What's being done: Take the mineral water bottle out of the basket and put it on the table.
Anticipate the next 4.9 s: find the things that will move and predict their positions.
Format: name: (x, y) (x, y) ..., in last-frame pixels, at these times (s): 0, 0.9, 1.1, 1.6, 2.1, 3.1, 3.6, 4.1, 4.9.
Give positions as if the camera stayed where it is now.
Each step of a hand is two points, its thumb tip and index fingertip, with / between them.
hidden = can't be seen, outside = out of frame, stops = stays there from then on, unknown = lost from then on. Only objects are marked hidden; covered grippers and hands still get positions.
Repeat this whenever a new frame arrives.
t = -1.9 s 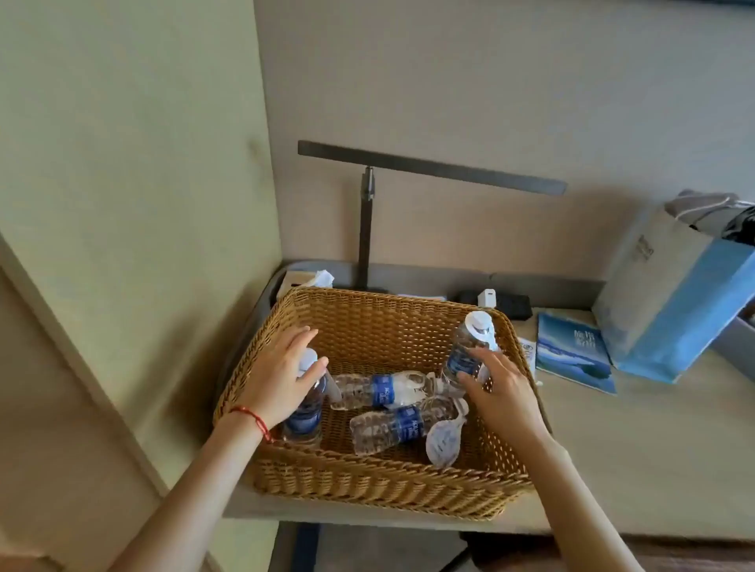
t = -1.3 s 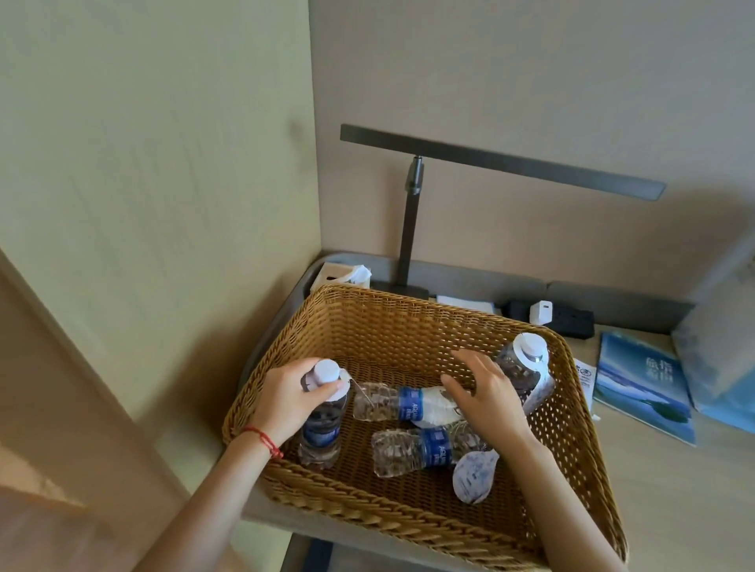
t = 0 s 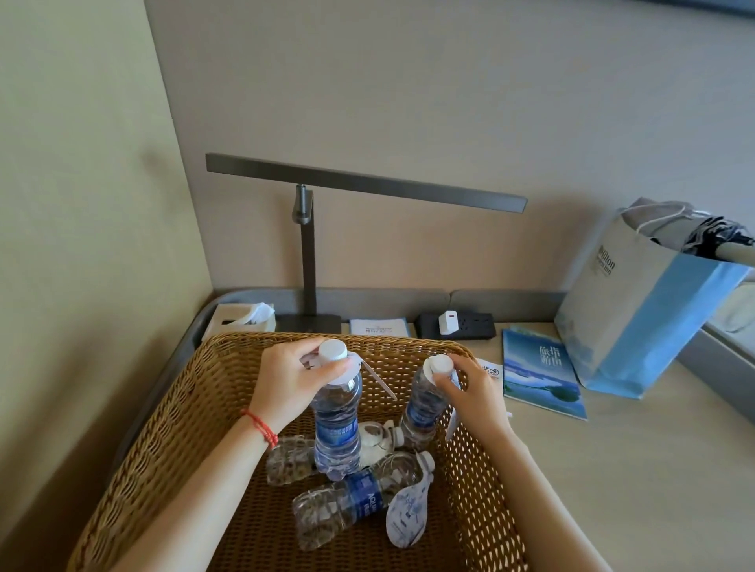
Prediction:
clear water bottle with blue label: (336, 415) (324, 410) (330, 400) (419, 405) outside (752, 427) (708, 412) (694, 412) (688, 412)
clear water bottle with blue label: (426, 403) (434, 402) (441, 400) (564, 440) outside outside outside outside outside
white paper bottle neck tag: (370, 373) (364, 365) (374, 353) (491, 353) outside outside outside (741, 388) (723, 391)
white paper bottle neck tag: (454, 413) (483, 419) (496, 412) hidden hidden hidden hidden hidden hidden
left hand: (349, 359)/(343, 344) (336, 349)/(331, 331) (348, 335)/(344, 316) (474, 327)/(463, 308) outside outside (745, 381)/(733, 368) (723, 382)/(714, 366) (736, 390)/(707, 364)
right hand: (435, 374)/(444, 353) (441, 352)/(448, 341) (454, 336)/(460, 328) (618, 336)/(633, 347) outside outside outside outside outside

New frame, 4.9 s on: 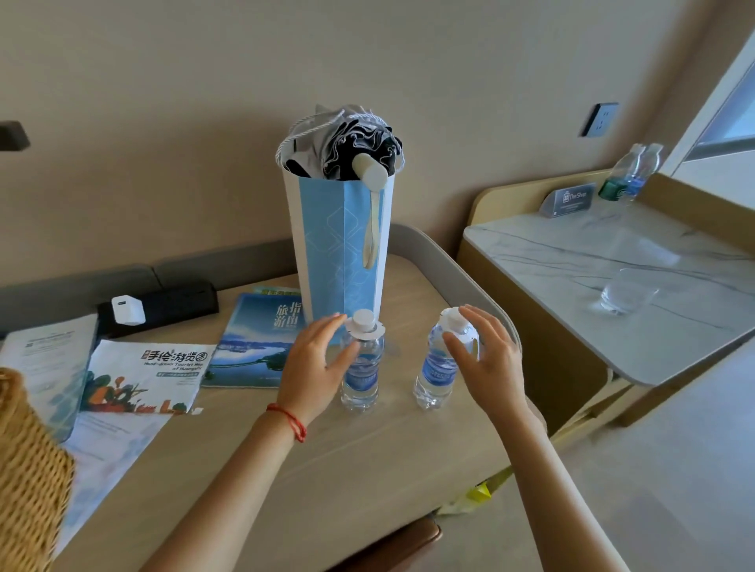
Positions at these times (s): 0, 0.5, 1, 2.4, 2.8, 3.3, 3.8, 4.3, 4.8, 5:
left hand: (357, 342)/(342, 314) (259, 419)/(246, 376) (130, 550)/(106, 484) outside outside outside outside outside outside outside
right hand: (446, 331)/(460, 305) (375, 413)/(398, 374) (263, 524)/(285, 458) outside outside outside outside outside/(16, 539) outside outside/(5, 541)

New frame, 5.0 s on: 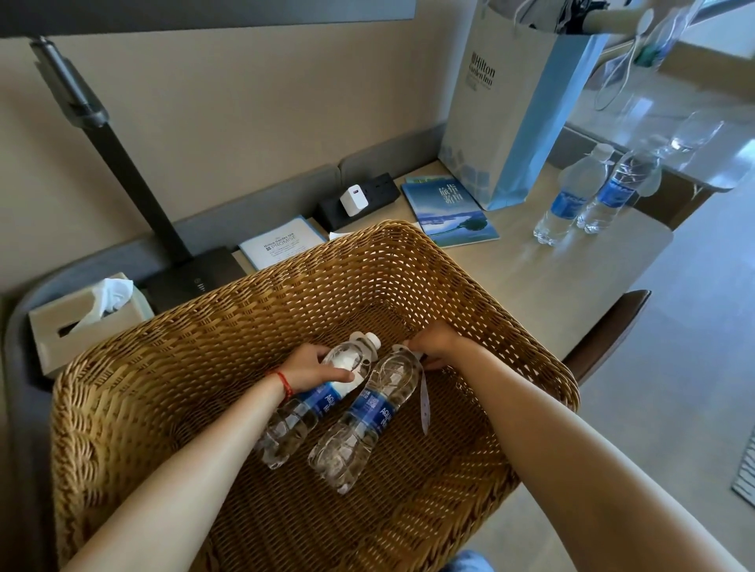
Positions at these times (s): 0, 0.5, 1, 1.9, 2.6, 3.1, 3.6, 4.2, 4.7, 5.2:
clear water bottle with blue label: (317, 399) (308, 381) (316, 349) (324, 347) (315, 308) (355, 254) (543, 185) (635, 193) (575, 196) (546, 209)
clear water bottle with blue label: (368, 414) (361, 411) (366, 389) (379, 360) (391, 311) (459, 250) outside outside (682, 188) (628, 187)
white paper bottle neck tag: (348, 361) (338, 349) (350, 306) (351, 302) (342, 262) (391, 200) (624, 111) (704, 137) (617, 148) (574, 163)
white paper bottle neck tag: (425, 399) (412, 388) (423, 355) (432, 338) (391, 251) (463, 164) outside outside (680, 136) (620, 151)
left hand: (354, 376)/(348, 367) (337, 354)/(335, 341) (332, 331)/(324, 299) (335, 342)/(330, 297) (328, 297)/(315, 259) (375, 240)/(358, 195) (582, 169)/(549, 117) (668, 180)/(646, 130) (593, 190)/(577, 146) (558, 201)/(546, 173)
right hand: (404, 347)/(408, 345) (388, 332)/(390, 336) (382, 298)/(381, 297) (388, 288)/(397, 269) (390, 242)/(397, 221) (464, 146)/(474, 123) outside outside (678, 132)/(686, 117) (612, 148)/(610, 136)

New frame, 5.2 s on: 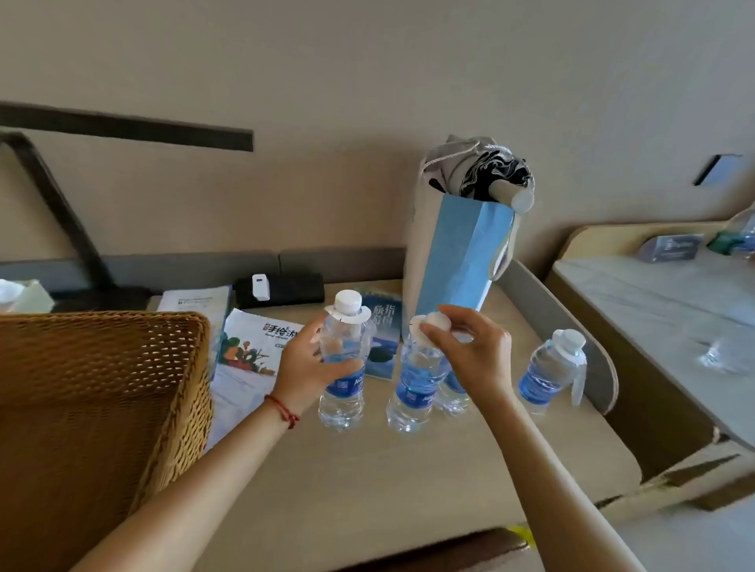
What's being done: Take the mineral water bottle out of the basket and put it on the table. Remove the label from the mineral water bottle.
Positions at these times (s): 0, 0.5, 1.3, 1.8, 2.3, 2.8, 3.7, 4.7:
clear water bottle with blue label: (344, 363) (327, 384) (314, 407) stops
clear water bottle with blue label: (419, 376) (404, 379) (395, 391) (395, 392) (400, 385) stops
white paper bottle neck tag: (367, 323) (344, 346) (331, 376) (333, 374) (331, 376) (327, 363) (324, 337) (353, 396)
white paper bottle neck tag: (420, 329) (398, 340) (421, 361) (417, 362) (424, 382) stops
left hand: (360, 360)/(345, 322) (342, 389)/(324, 345) (330, 421)/(306, 370) (333, 419)/(309, 375) (325, 410)/(306, 371) (325, 411)/(304, 374) (324, 409)/(306, 373) (325, 413)/(310, 381)
right hand: (424, 322)/(435, 308) (405, 336)/(412, 321) (393, 358)/(401, 339) (385, 357)/(395, 334) (331, 365)/(335, 380) (331, 355)/(324, 361) (313, 352)/(306, 354) (376, 430)/(373, 439)

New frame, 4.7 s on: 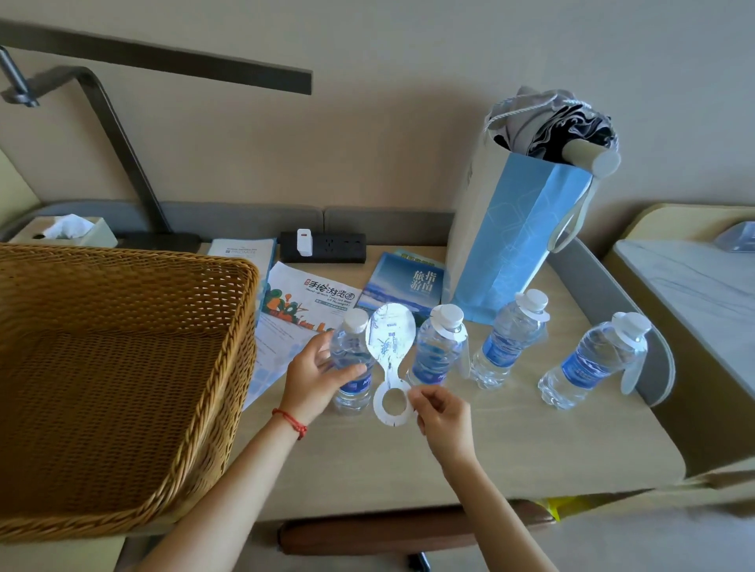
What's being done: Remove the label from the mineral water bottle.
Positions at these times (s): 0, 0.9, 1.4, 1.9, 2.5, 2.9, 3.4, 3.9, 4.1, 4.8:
white paper bottle neck tag: (390, 356) (408, 437) stops
white paper bottle neck tag: (465, 351) (465, 351) (465, 351) (465, 351) (466, 337) (466, 318) (502, 403) (505, 439) stops
left hand: (364, 369)/(352, 336) (360, 371)/(340, 333) (382, 391)/(367, 369) (448, 356)/(419, 329) (452, 353)/(433, 322) (453, 352)/(421, 329) (452, 354)/(429, 321) (450, 357)/(426, 325) (471, 360)/(454, 336) (531, 334)/(502, 306)
right hand: (412, 392)/(409, 400) (428, 437)/(428, 444) (476, 370)/(474, 375) (468, 312)/(461, 315) (453, 307)/(452, 312) (457, 291)/(458, 298) (495, 377)/(497, 389) (500, 401)/(496, 405) (529, 380)/(525, 384) (546, 310)/(544, 319)

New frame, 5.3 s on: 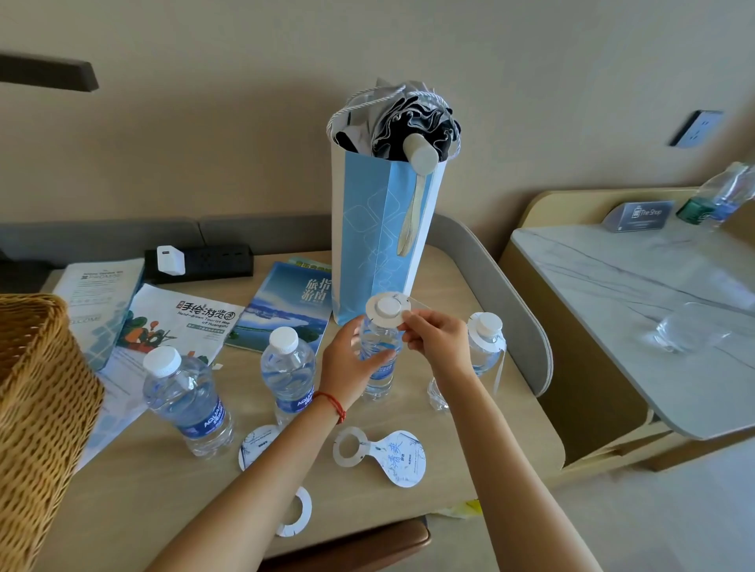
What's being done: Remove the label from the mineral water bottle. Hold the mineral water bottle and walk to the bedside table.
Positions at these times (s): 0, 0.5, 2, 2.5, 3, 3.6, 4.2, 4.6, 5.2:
white paper bottle neck tag: (407, 307) (419, 311) (417, 420) stops
white paper bottle neck tag: (500, 363) (500, 363) (500, 363) (500, 363) (511, 342) (545, 379) (570, 407) stops
left hand: (394, 345)/(368, 316) (391, 348)/(365, 316) (433, 375)/(422, 341) (474, 365)/(453, 332) (485, 363)/(457, 330) (485, 362)/(465, 327) (485, 360)/(458, 324) (460, 341)/(432, 323) (401, 345)/(359, 316)
right hand: (406, 312)/(400, 317) (420, 326)/(417, 334) (518, 380)/(514, 382) (498, 320)/(495, 323) (489, 312)/(489, 320) (511, 354)/(517, 364) (487, 371)/(489, 378) (496, 350)/(493, 325) (457, 369)/(477, 326)

